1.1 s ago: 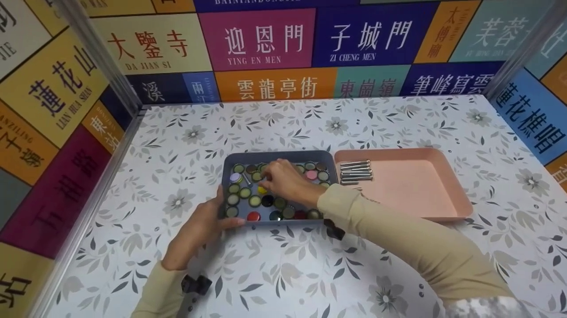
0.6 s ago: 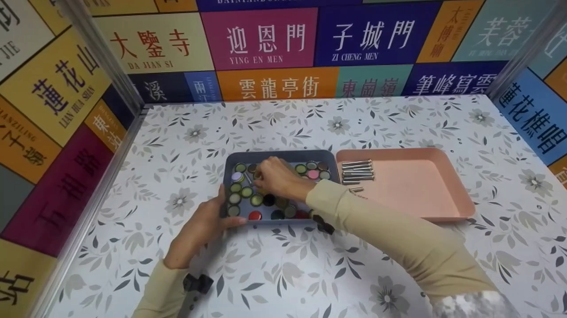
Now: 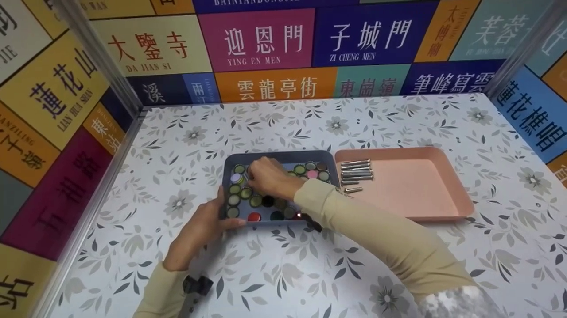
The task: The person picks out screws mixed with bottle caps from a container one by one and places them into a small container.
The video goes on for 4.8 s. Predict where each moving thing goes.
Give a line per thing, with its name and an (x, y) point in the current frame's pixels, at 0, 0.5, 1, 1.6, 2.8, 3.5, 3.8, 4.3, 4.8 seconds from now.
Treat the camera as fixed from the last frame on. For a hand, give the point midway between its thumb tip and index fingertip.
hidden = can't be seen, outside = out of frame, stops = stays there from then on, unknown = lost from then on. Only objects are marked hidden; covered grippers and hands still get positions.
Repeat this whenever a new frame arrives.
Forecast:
long silver screw: (246, 178) (246, 179) (246, 178) (247, 181) (281, 171) (302, 172) (311, 174) (325, 173) (340, 174)
right hand: (257, 180) (256, 181) (256, 182) (261, 182) (295, 167) (312, 168) (321, 169) (335, 169) (349, 169)

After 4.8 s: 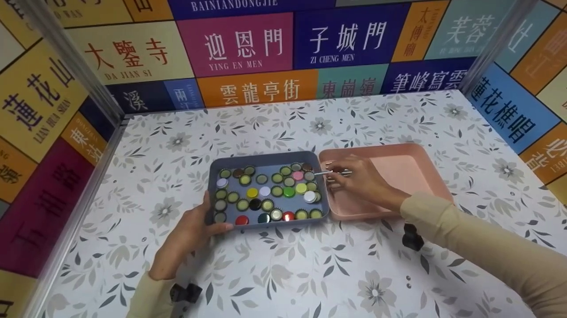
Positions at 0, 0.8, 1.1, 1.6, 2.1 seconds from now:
long silver screw: (324, 173) (342, 186) stops
right hand: (332, 168) (354, 180) stops

